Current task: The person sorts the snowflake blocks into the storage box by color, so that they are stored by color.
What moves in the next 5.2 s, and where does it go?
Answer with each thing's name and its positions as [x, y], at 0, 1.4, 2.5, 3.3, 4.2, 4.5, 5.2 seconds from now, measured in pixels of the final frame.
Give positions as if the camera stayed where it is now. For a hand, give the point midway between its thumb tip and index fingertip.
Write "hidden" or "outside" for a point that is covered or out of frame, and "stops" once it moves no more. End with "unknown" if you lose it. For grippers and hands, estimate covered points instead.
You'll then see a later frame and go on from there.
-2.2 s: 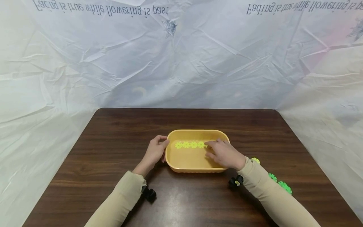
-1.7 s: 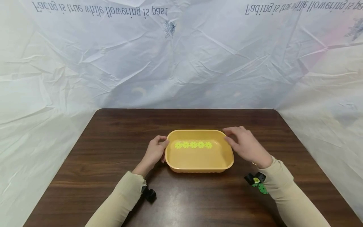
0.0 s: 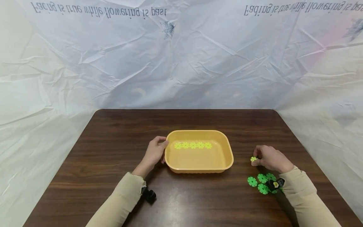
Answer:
yellow snowflake block: [254, 160] [247, 144] [215, 145] [214, 146] hidden hidden [217, 146]
right hand: [256, 163] [251, 145] [217, 150] [221, 150] [213, 152] [214, 152] [220, 139]

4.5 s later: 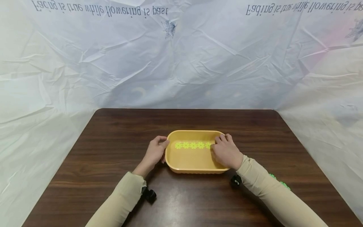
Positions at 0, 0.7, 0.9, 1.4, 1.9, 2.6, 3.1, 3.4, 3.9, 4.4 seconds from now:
green snowflake block: [253, 182] [253, 182] [253, 182] [253, 182] [253, 182] [253, 181] [253, 180] [253, 180] [251, 178] [248, 169]
right hand: [215, 153] [221, 139] [236, 138] [259, 158] [255, 173] [250, 183] [253, 185] [253, 184] [251, 183] [250, 170]

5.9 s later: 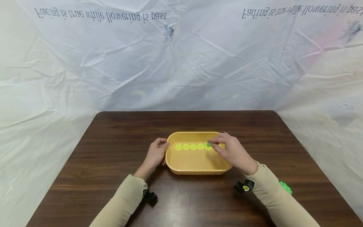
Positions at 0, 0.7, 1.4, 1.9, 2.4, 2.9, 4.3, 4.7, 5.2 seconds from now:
green snowflake block: [209, 145] [186, 154] [180, 154] [178, 154] stops
right hand: [210, 146] [187, 158] [181, 160] [180, 160] [181, 158] [197, 148] [268, 175] [269, 178] [269, 179]

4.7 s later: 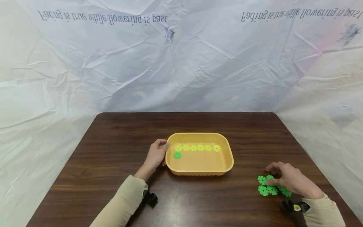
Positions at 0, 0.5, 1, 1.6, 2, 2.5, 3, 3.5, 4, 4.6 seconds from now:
green snowflake block: [270, 179] [269, 178] [269, 177] [269, 177] [269, 176] [268, 177] [257, 163] [234, 151] [205, 148] [191, 153]
right hand: [268, 179] [268, 180] [269, 178] [269, 179] [270, 179] [270, 177] [261, 163] [238, 151] [208, 150] [193, 155]

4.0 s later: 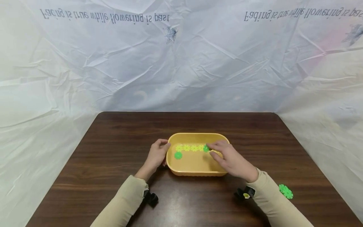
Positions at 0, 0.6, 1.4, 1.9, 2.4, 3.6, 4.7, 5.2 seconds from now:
green snowflake block: [206, 148] [192, 154] [186, 149] [185, 149] [186, 156] stops
right hand: [210, 150] [194, 156] [187, 151] [186, 154] [187, 160] [245, 146] [262, 182] [263, 182]

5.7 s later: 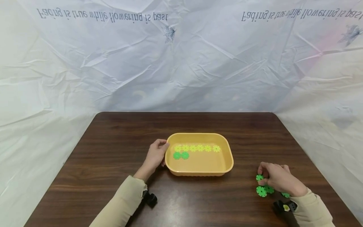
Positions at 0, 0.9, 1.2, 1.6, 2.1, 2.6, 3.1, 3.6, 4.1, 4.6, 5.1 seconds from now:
green snowflake block: [260, 178] [258, 176] [250, 165] [234, 147] [209, 147] [198, 152] [195, 157] [192, 157] stops
right hand: [262, 182] [261, 177] [255, 166] [239, 149] [212, 147] [199, 152] [195, 156] [195, 161] [194, 160] [199, 155] [236, 148]

